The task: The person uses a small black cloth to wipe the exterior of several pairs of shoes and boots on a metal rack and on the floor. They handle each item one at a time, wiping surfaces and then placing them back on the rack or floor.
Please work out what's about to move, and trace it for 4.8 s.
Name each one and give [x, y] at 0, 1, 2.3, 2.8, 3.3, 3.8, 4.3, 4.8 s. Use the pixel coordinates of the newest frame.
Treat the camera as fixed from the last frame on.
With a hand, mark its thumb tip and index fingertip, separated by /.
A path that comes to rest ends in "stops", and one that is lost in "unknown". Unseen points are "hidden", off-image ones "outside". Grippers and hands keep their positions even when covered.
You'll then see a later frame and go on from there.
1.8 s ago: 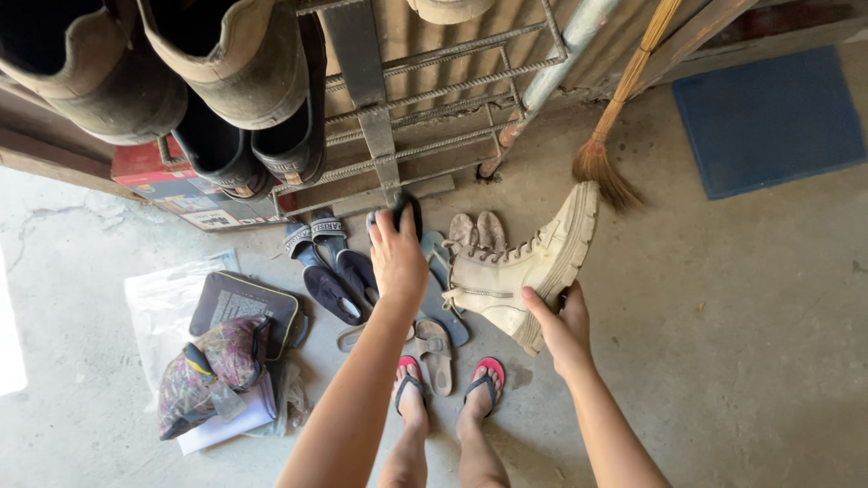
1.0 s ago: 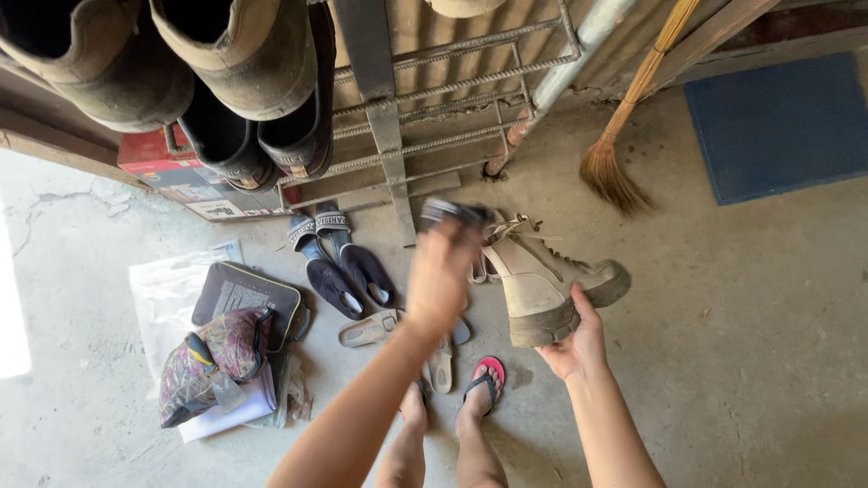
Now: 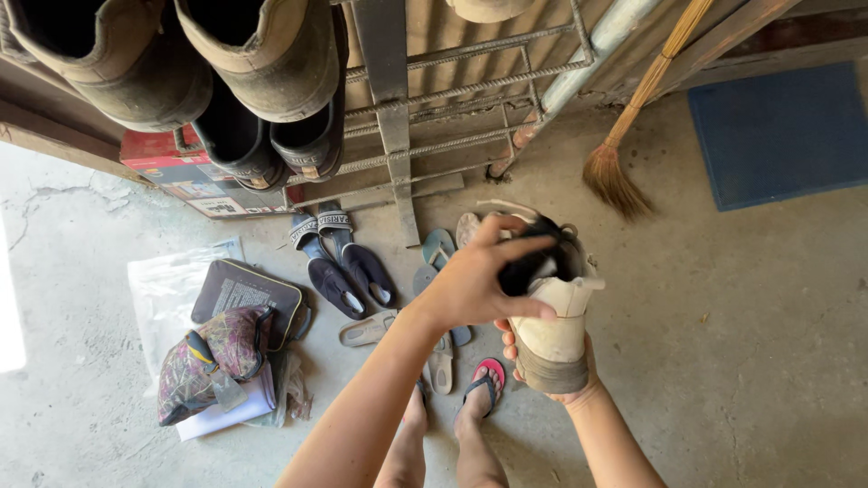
small black cloth: [534, 255] [407, 237] [343, 346] [356, 336] [369, 325] [385, 313] [429, 337] [402, 343]
cream lace-up boot: [549, 312] [509, 298] [619, 138] [633, 73] [618, 22] outside outside hidden
left hand: [541, 315]/[546, 246] [421, 259]/[426, 224] [343, 366]/[351, 339] unknown
right hand: [567, 303]/[505, 312] [542, 294]/[540, 289] [646, 168]/[655, 153] [660, 74]/[658, 59] outside [497, 200]/[530, 186] [480, 308]/[447, 313] [502, 350]/[493, 352]

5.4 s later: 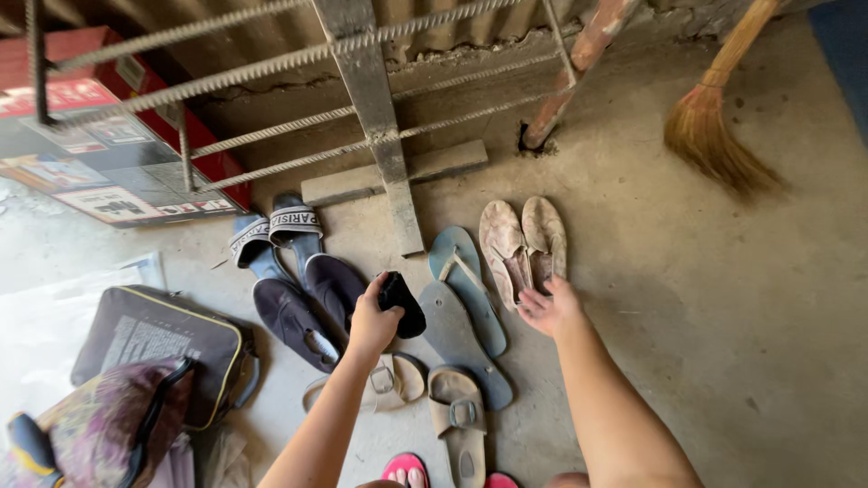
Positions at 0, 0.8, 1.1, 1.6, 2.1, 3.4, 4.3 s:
small black cloth: [401, 304] [392, 289] [521, 237] [443, 214] [529, 219] [645, 327] outside
pair of beige patterned slip-on shoes: [523, 249] [483, 300] outside hidden hidden hidden hidden
left hand: [399, 314]/[389, 276] [394, 292]/[401, 258] [489, 265]/[511, 238] [476, 246]/[493, 228] [492, 259]/[511, 239] [534, 370]/[622, 339] outside
right hand: [549, 279]/[542, 283] [550, 256]/[551, 249] [558, 258]/[560, 247] [573, 304]/[573, 297] [580, 328]/[575, 324] [719, 242]/[673, 225] outside

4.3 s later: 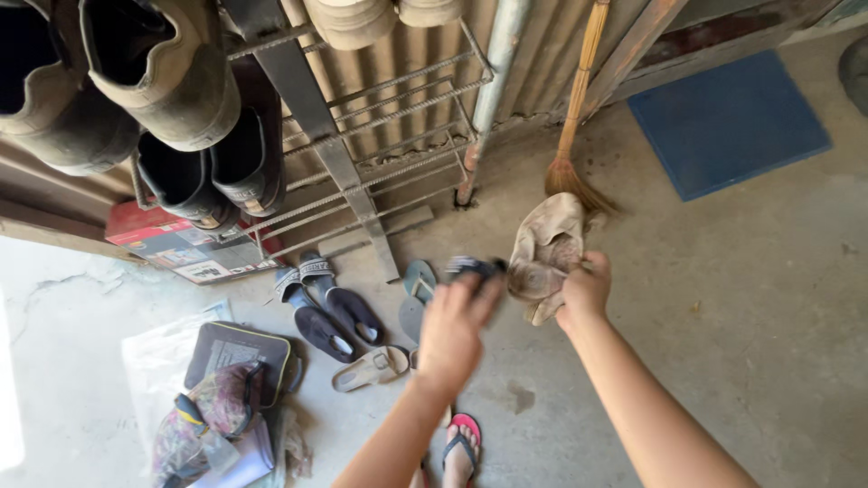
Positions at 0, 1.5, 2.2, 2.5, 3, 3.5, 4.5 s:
small black cloth: [476, 274] [468, 343] [510, 316] [508, 283] [509, 279] [439, 338] [472, 274]
pair of beige patterned slip-on shoes: [547, 253] [485, 309] [555, 301] [552, 282] [560, 253] [554, 257] [554, 277]
left hand: [464, 320]/[490, 287] [458, 277]/[466, 298] [547, 359]/[510, 299] [544, 320]/[508, 274] [524, 281]/[512, 245] [453, 335]/[448, 301] [436, 304]/[447, 252]
right hand: [568, 256]/[570, 252] [485, 333]/[479, 315] [575, 277]/[554, 278] [567, 276]/[554, 267] [589, 247]/[562, 235] [586, 241]/[575, 221] [615, 276]/[607, 264]

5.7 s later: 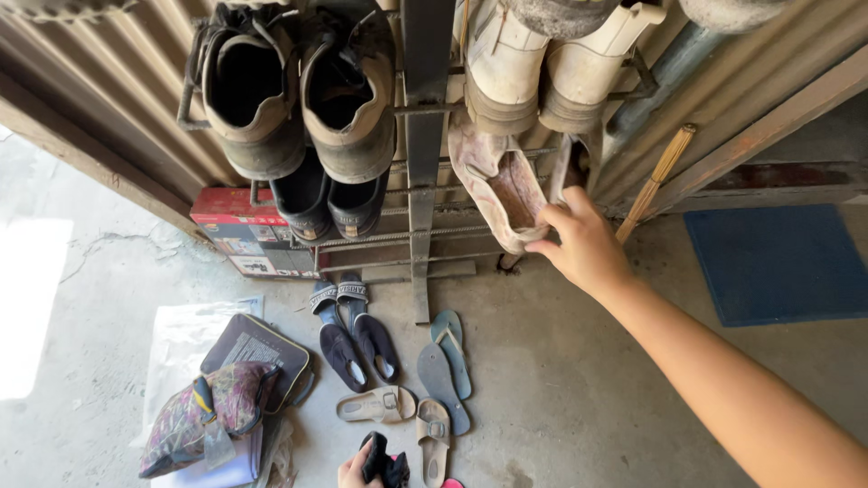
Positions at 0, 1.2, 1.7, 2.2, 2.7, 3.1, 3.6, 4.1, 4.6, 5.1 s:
small black cloth: [384, 462] [360, 452] [362, 442] [324, 434] [298, 438] [316, 438] [328, 446] [333, 401] [329, 386] [311, 367]
pair of beige patterned slip-on shoes: [525, 176] [504, 146] [508, 142] [508, 142] [508, 142] hidden hidden hidden hidden hidden
left hand: [375, 461]/[379, 426] [357, 458]/[358, 422] [352, 447]/[346, 412] [323, 435]/[294, 426] [292, 451]/[285, 439] [319, 472]/[321, 452] [311, 438]/[307, 424] [329, 397]/[326, 399] [327, 385]/[323, 379] [317, 370]/[309, 361]
right hand: [528, 249]/[542, 220] [536, 179]/[522, 161] [517, 237]/[526, 194] [462, 365]/[473, 331] [369, 415]/[379, 403] [327, 410]/[328, 404] [328, 417]/[323, 427] [366, 381]/[370, 378] [371, 339]/[374, 344] [366, 338]/[360, 339]

